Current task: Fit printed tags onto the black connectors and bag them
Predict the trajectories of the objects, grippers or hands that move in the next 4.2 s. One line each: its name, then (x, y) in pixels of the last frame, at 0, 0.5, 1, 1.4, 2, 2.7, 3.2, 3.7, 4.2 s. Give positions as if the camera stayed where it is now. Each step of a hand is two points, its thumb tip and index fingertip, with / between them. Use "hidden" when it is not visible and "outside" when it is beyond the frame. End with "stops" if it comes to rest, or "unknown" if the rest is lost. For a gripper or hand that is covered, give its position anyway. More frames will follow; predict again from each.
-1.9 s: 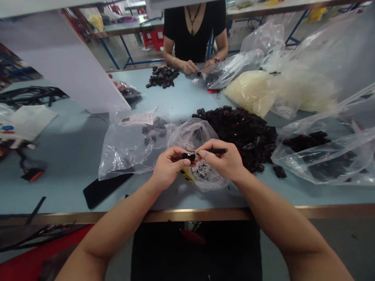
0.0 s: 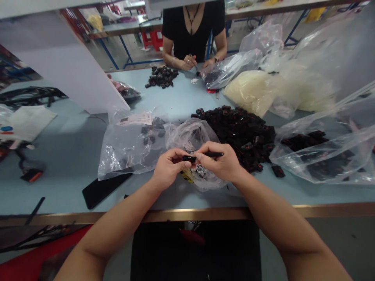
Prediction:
black pen-shaped pick tool: (212, 155) (204, 155) (251, 121) (241, 128) (227, 135) hidden hidden (207, 151) (207, 153)
small black connector: hidden hidden hidden hidden hidden hidden (178, 166) (188, 157) (189, 158)
left hand: (193, 164)/(187, 158) (189, 159)/(185, 153) (180, 155)/(177, 161) (153, 150)/(152, 151) (152, 147)/(150, 142) (152, 154)/(151, 154) (184, 178)/(184, 163) (193, 164)/(190, 152) (194, 164)/(191, 153)
right hand: (198, 154)/(197, 159) (191, 156)/(188, 154) (240, 114)/(240, 113) (232, 120)/(229, 119) (218, 130)/(213, 127) (207, 141)/(201, 142) (202, 159)/(202, 160) (202, 154)/(197, 155) (195, 155)/(193, 158)

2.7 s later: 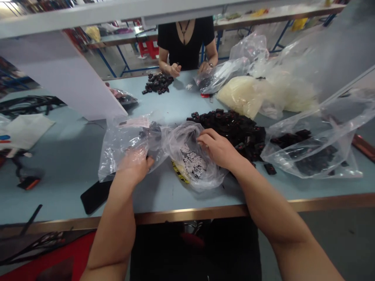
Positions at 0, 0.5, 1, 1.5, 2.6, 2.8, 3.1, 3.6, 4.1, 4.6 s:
black pen-shaped pick tool: hidden hidden (202, 152) (202, 154) (202, 154) (202, 155) (203, 154) (202, 158) stops
small black connector: hidden (174, 167) (185, 159) stops
left hand: (150, 157)/(150, 157) (180, 178)/(180, 164) (189, 165)/(186, 153) stops
right hand: (202, 143)/(196, 144) (199, 160)/(198, 162) (198, 155)/(193, 157) (190, 156)/(189, 159) (192, 151)/(187, 153) (191, 152)/(187, 153) (191, 152)/(189, 155) (191, 156)/(187, 159) stops

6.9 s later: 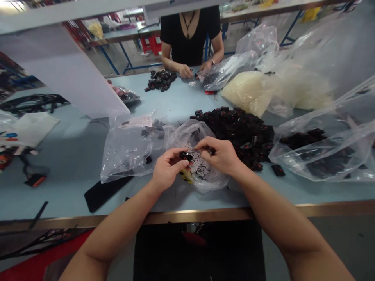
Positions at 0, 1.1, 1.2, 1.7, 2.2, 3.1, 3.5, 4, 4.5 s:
left hand: (190, 161)/(188, 151) (191, 163)/(189, 152) (191, 163)/(189, 153) (192, 163)/(190, 153) (192, 164)/(189, 154) (194, 168)/(193, 159) (193, 166)/(188, 158) (192, 165)/(186, 153) (193, 166)/(188, 158)
right hand: (204, 151)/(196, 151) (193, 151)/(195, 152) (194, 151)/(197, 152) (194, 153)/(195, 153) (190, 156)/(192, 157) (191, 164)/(195, 158) (202, 135)/(199, 147) (216, 128)/(202, 145) (195, 152)/(199, 155)

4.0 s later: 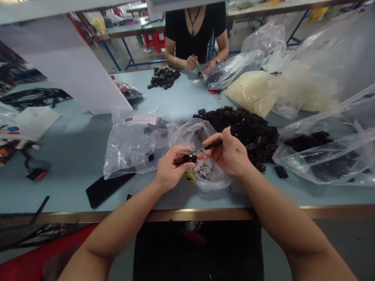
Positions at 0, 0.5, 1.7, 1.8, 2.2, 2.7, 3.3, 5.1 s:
black pen-shaped pick tool: (211, 146) (215, 147) (213, 152) (214, 152) (215, 150) (214, 152) (210, 158) (231, 134)
left hand: (196, 164)/(189, 152) (196, 165)/(191, 156) (196, 166)/(193, 159) (195, 165)/(192, 159) (195, 165)/(192, 159) (196, 166)/(193, 160) (192, 163)/(192, 159) (151, 159)/(155, 156)
right hand: (222, 127)/(206, 144) (200, 151)/(203, 154) (199, 155)/(202, 159) (199, 154)/(202, 158) (199, 153)/(201, 157) (199, 154)/(201, 159) (198, 159)/(198, 162) (223, 124)/(221, 129)

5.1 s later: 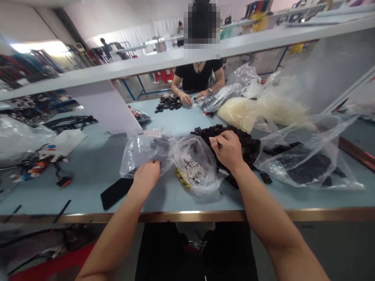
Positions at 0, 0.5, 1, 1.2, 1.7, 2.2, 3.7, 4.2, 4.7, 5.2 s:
black pen-shaped pick tool: (219, 145) hidden hidden hidden hidden hidden (202, 158) (205, 154) (206, 154) (204, 157)
left hand: (156, 168)/(160, 166) (157, 176)/(162, 173) (192, 160)/(191, 154) (189, 162)/(187, 157) (190, 165)/(187, 156) (190, 165)/(188, 156) (193, 168)/(189, 161) (191, 164)/(186, 157) (192, 165)/(186, 158) (193, 167)/(189, 160)
right hand: (211, 138)/(212, 142) (197, 164)/(192, 163) unknown

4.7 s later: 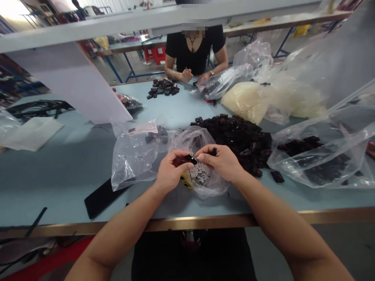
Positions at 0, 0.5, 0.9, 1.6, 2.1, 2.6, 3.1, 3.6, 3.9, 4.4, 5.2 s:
left hand: (195, 165)/(188, 156) (197, 168)/(191, 158) (197, 168)/(192, 159) (198, 168)/(195, 162) (198, 169)/(193, 159) (198, 170)/(193, 160) (196, 166)/(190, 158) (197, 167)/(190, 159) (198, 168)/(191, 160) (198, 169)/(192, 161) (198, 170)/(194, 163)
right hand: (195, 156)/(196, 156) (192, 162)/(197, 162) (192, 163)/(199, 164) (193, 165)/(201, 165) (194, 166)/(199, 163) (192, 164)/(198, 164) (214, 138)/(201, 159) (205, 150)/(207, 152) (201, 154)/(203, 156) (200, 156)/(202, 160) (200, 158)/(203, 162)

